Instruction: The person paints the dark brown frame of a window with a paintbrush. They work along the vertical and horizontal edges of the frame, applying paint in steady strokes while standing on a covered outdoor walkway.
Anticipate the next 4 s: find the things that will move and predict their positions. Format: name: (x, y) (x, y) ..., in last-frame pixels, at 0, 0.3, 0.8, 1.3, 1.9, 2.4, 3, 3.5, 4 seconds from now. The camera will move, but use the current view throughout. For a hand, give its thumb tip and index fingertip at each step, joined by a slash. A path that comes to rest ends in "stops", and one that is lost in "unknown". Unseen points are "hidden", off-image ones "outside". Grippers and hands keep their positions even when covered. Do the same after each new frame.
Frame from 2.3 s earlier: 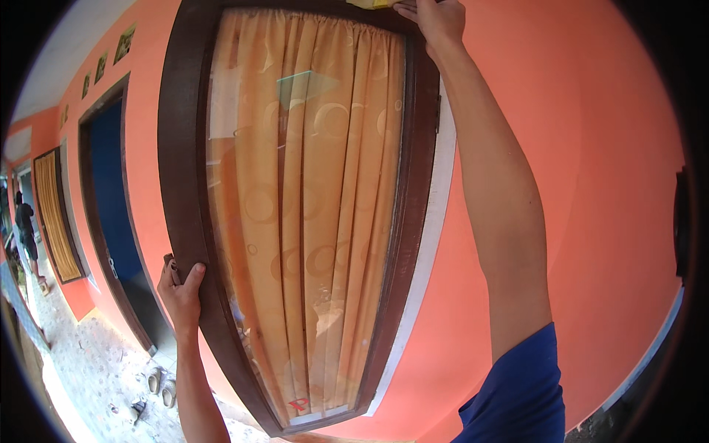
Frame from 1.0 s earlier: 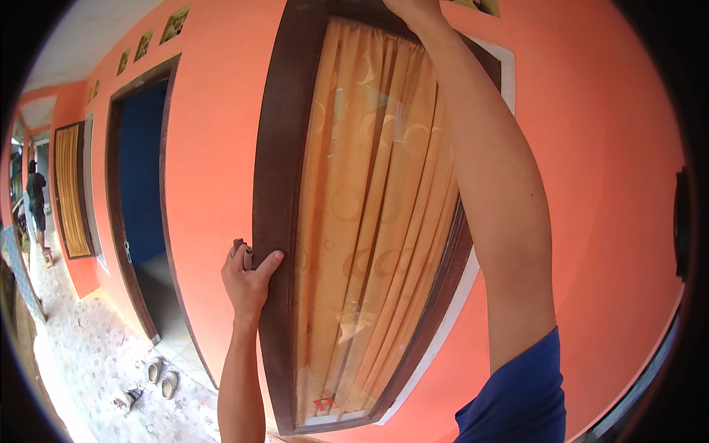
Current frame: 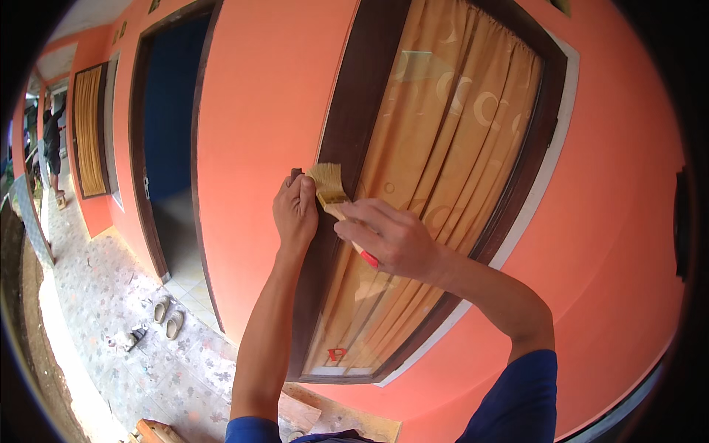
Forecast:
paintbrush with red-tipped wooden handle: (338, 207) (374, 160) (329, 317) (316, 335) (308, 362) (371, 366) (390, 370) (338, 393) (327, 416)
brown-framed glass window sash: (415, 188) (410, 195) (409, 207) (406, 214) (418, 238) (425, 281) (417, 295) (409, 299) (405, 295)
small folded piece of dark sandpaper: (296, 174) (294, 174) (297, 192) (299, 198) (285, 225) (278, 278) (277, 300) (281, 280) (275, 276)
left hand: (305, 173)/(303, 194) (289, 169)/(296, 195) (300, 190)/(300, 213) (303, 197)/(300, 222) (294, 227)/(290, 251) (295, 280)/(288, 294) (300, 304)/(287, 316) (299, 284)/(289, 300) (293, 282)/(289, 293)
right hand: (349, 228)/(345, 220) (385, 166)/(382, 156) (338, 315)/(332, 311) (329, 341)/(321, 335) (328, 381)/(317, 375) (375, 383)/(381, 377) (412, 385)/(402, 375) (352, 394)/(347, 390) (334, 408)/(331, 404)

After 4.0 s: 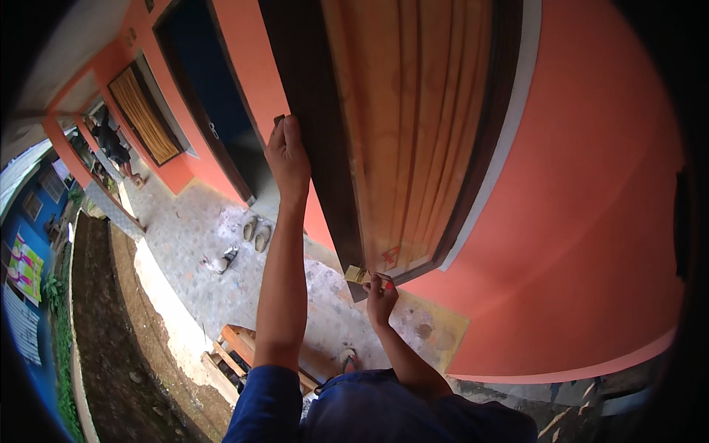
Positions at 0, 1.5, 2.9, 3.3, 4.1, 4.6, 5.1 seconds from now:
paintbrush with red-tipped wooden handle: (368, 278) (387, 147) (343, 117) (344, 231) (381, 275) (380, 278) (363, 236)
brown-framed glass window sash: (399, 127) (400, 116) (399, 99) (398, 96) (394, 115) (398, 114) (390, 126)
small folded piece of dark sandpaper: (279, 120) (287, 130) (283, 125) (292, 134) (289, 146) (290, 150) (277, 156)
left hand: (288, 118)/(297, 135) (302, 127)/(300, 149) (294, 125)/(296, 141) (279, 133)/(302, 141) (310, 139)/(302, 159) (306, 145)/(304, 157) (293, 147)/(299, 162)
right hand: (374, 269)/(373, 267) (399, 148)/(404, 140) (341, 115)/(341, 110) (341, 224)/(341, 219) (380, 262)/(378, 260) (382, 274)/(380, 272) (369, 243)/(367, 237)

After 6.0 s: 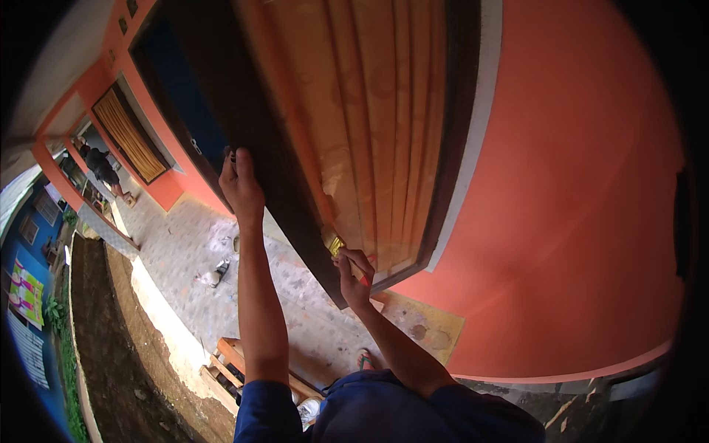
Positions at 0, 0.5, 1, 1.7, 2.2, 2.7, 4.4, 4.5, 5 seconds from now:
paintbrush with red-tipped wooden handle: (341, 253) (340, 131) (376, 289) (418, 268) (452, 152) (436, 225) (445, 207) (439, 217) (438, 226)
brown-framed glass window sash: (343, 127) (338, 127) (344, 130) (349, 141) (343, 142) (344, 146) (352, 159) (349, 160) (344, 166)
small folded piece of dark sandpaper: (230, 154) (229, 154) (227, 168) (223, 202) hidden hidden hidden hidden hidden
left hand: (240, 148)/(251, 157) (237, 149)/(246, 143) (231, 158)/(245, 155) (227, 193)/(245, 191) (220, 203)/(242, 203) (218, 190)/(239, 186) (224, 187)/(239, 177) (224, 187)/(239, 177) (217, 190)/(229, 177)
right hand: (342, 255)/(340, 252) (338, 146)/(335, 137) (377, 279)/(374, 280) (423, 258)/(419, 257) (458, 160)/(451, 152) (443, 220)/(439, 217) (445, 210)/(442, 205) (439, 222)/(437, 218) (434, 227)/(429, 224)

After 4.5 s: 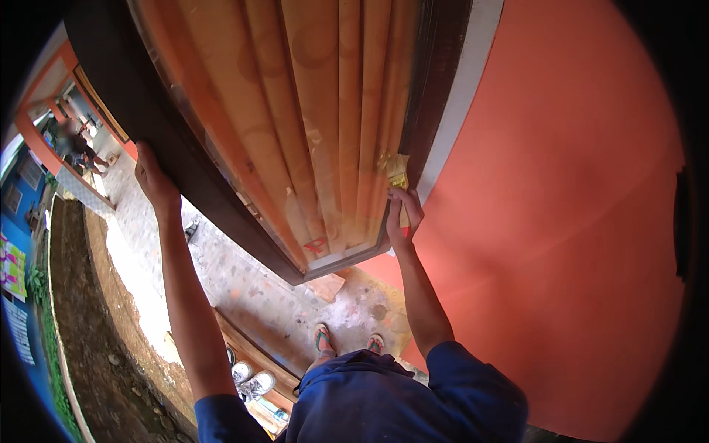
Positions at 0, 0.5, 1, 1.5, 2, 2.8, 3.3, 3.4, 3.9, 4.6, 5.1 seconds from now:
paintbrush with red-tipped wooden handle: (400, 189) (399, 200) (380, 257) (365, 237) (338, 228) (312, 246) (330, 226) (328, 240) (261, 211) (285, 232) (327, 264)
brown-framed glass window sash: (288, 111) (280, 118) (278, 119) (271, 124) (273, 125) (270, 126) (279, 123) (276, 125) (272, 120) (271, 125) (281, 142)
left hand: (137, 144)/(161, 131) (128, 148)/(150, 132) (126, 144)/(137, 129) (115, 149)/(125, 134) (117, 150)/(132, 135) (128, 134)/(155, 118) (150, 102)/(178, 95) (149, 101)/(178, 93) (154, 96)/(181, 94) (148, 95)/(176, 85) (145, 105)/(139, 88)
right hand: (400, 196)/(397, 190) (395, 201)/(389, 196) (377, 254)/(376, 252) (369, 236)/(372, 233) (340, 236)/(348, 228) (314, 248)/(318, 245) (331, 229)/(335, 226) (330, 240)/(333, 238) (262, 217)/(268, 210) (285, 234)/(282, 232) (327, 260)/(328, 259)

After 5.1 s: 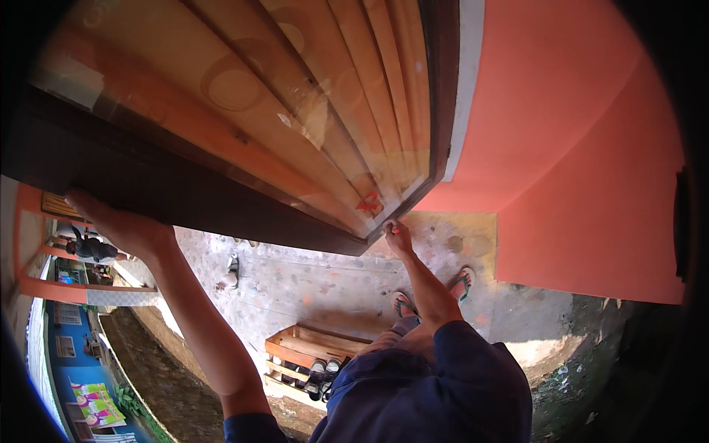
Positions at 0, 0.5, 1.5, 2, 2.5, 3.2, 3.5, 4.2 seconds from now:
paintbrush with red-tipped wooden handle: (390, 228) (381, 242) (439, 191) (433, 188) (437, 188) (435, 176) (439, 156) (432, 185)
brown-framed glass window sash: (282, 122) (281, 122) (277, 117) (279, 111) (274, 110) (277, 95) (271, 89) (278, 103)
left hand: (84, 190)/(75, 177) (98, 197)/(61, 209) (213, 241)/(223, 231) (273, 229)/(287, 236) (271, 235)/(285, 242) (276, 227)/(287, 233) (275, 229)/(287, 237) (278, 235)/(289, 240)
right hand: (388, 225)/(389, 223) (383, 239)/(384, 233) (439, 189)/(440, 179) (440, 188)/(441, 183) (444, 192)/(438, 184) (433, 180)/(440, 171) (434, 157)/(441, 144) (429, 191)/(434, 179)

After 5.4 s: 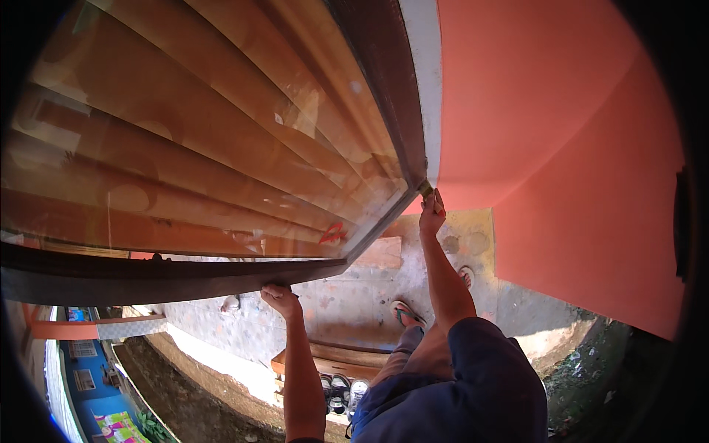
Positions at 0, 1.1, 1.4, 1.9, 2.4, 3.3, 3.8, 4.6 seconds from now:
paintbrush with red-tipped wooden handle: (429, 195) (404, 234) (355, 263) (361, 257) (428, 202) (372, 247) (368, 258) (358, 262)
brown-framed glass window sash: (244, 150) (238, 160) (239, 153) (238, 154) (238, 157) (237, 159) (238, 163) (237, 165)
right hand: (426, 198)/(429, 191) (396, 235)/(397, 228) (356, 257)/(356, 252) (361, 254)/(362, 246) (431, 198)/(433, 192) (377, 236)/(375, 231) (369, 253)/(367, 247) (363, 260)/(361, 256)

